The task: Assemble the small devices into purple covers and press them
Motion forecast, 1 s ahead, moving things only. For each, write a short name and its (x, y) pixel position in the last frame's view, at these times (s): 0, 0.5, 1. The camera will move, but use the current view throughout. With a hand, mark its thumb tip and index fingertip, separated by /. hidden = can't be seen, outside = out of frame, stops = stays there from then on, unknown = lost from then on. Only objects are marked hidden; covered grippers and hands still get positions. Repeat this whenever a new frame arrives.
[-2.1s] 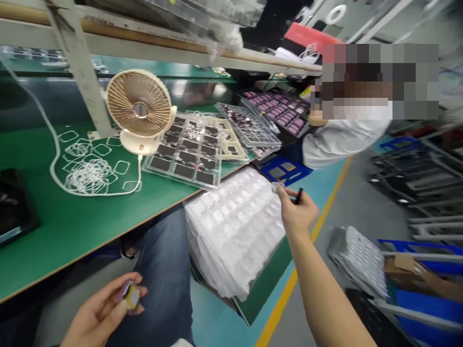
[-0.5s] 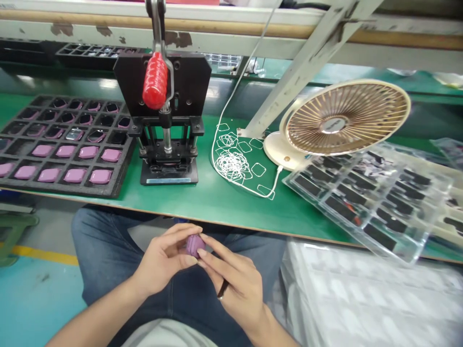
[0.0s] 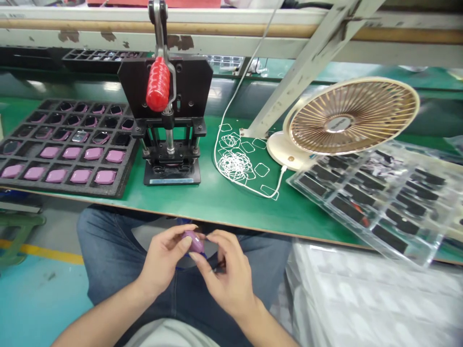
black tweezers: (219, 264) (213, 256) hidden
small device with yellow battery: (190, 241) (187, 238) (176, 184)
purple cover: (194, 241) (189, 236) (176, 183)
left hand: (190, 239)/(194, 227) (189, 244)/(187, 222) (174, 184)/(181, 180)
right hand: (199, 250)/(204, 236) (193, 243)/(200, 257) (173, 111)/(157, 65)

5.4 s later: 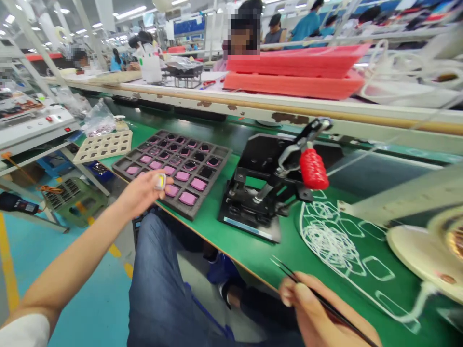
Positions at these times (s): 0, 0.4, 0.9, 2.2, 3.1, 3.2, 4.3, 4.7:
black tweezers: (322, 301) (282, 334) (281, 338) hidden hidden hidden outside outside
small device with yellow battery: (161, 180) (227, 269) (228, 270) (230, 291) (251, 314) (259, 314) (266, 294) (264, 291)
left hand: (162, 177)/(168, 174) (238, 268)/(236, 258) (242, 273)/(241, 261) (231, 280)/(231, 271) (256, 305)/(251, 290) (261, 302)/(256, 287) (262, 285)/(269, 275) (265, 294)/(260, 276)
right hand: (285, 285)/(282, 277) (243, 293)/(243, 280) (244, 295)/(241, 285) unknown

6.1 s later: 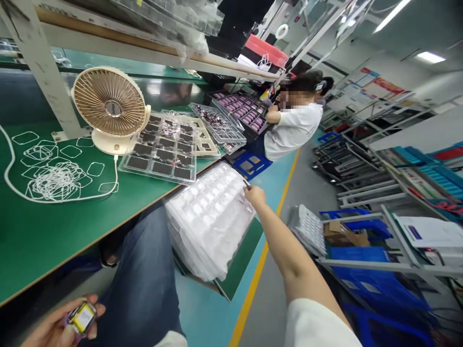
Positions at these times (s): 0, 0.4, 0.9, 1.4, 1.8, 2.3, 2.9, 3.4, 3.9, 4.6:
black tweezers: (247, 185) (227, 161) (206, 183) (123, 272) outside outside outside outside outside hidden
purple cover: hidden hidden hidden (94, 299) (34, 341) outside (10, 344) outside outside outside
right hand: (239, 185)/(244, 185) (225, 164)/(229, 164) unknown

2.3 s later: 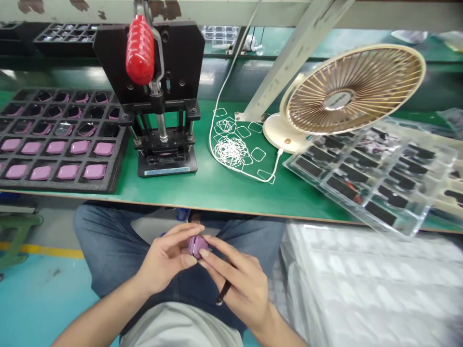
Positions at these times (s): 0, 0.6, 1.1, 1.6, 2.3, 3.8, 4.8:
black tweezers: (224, 292) (208, 283) (206, 271) (225, 187) hidden outside hidden
press lever with red handle: (140, 50) (140, 50) (140, 50) (140, 50) (140, 50) hidden outside
small device with yellow battery: hidden hidden hidden hidden (148, 151) hidden outside
purple cover: hidden hidden hidden hidden (148, 150) hidden outside
small device with yellow battery: (194, 247) (191, 240) (191, 244) (164, 209) (144, 191) hidden (152, 152)
purple cover: (200, 247) (196, 239) (193, 242) (165, 207) (144, 190) hidden (151, 151)
left hand: (196, 261)/(199, 231) (193, 249)/(198, 226) (188, 239)/(189, 228) (160, 207)/(168, 198) (142, 191)/(148, 185) (162, 163)/(165, 148) (147, 177)/(159, 162)
right hand: (209, 259)/(201, 252) (207, 254)/(196, 245) (196, 249)/(200, 258) (195, 178)/(193, 180) (156, 130)/(155, 137) outside unknown

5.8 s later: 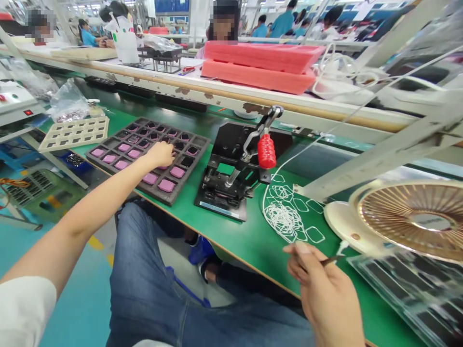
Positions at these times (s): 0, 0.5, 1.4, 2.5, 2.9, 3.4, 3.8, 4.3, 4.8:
black tweezers: (326, 262) (296, 269) (244, 288) (242, 295) (243, 298) (318, 242) outside outside outside
small device with yellow battery: (174, 152) (173, 156) (207, 245) (207, 247) (210, 250) (215, 256) (208, 267) (220, 287) (231, 277)
left hand: (176, 158)/(176, 152) (176, 157)/(180, 151) (218, 248)/(220, 238) (218, 250)/(219, 239) (217, 250)/(222, 240) (213, 251)/(220, 240) (211, 257)/(211, 251) (222, 277)/(221, 267) (231, 269)/(231, 255)
right hand: (305, 243)/(287, 248) (271, 256)/(269, 247) (219, 263)/(215, 252) (218, 266)/(213, 258) (218, 268)/(216, 262) (304, 229)/(302, 227) outside/(443, 305) outside outside

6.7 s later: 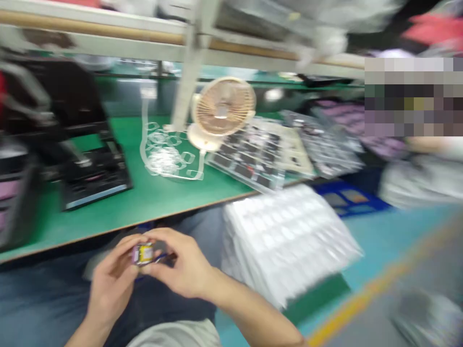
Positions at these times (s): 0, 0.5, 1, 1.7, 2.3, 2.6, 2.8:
black tweezers: hidden (362, 256) (389, 260) (187, 235) (176, 277) (174, 279) (164, 285)
small device with yellow battery: (145, 254) (168, 258) (188, 262) (152, 256) (142, 254) stops
purple cover: hidden hidden (350, 241) (163, 243) (148, 252) stops
right hand: (143, 276)/(146, 240) (345, 252)/(352, 255) (337, 237)/(340, 246) (167, 244)/(169, 247) (158, 261)/(149, 255) (159, 262)/(149, 256) (162, 260)/(146, 253)

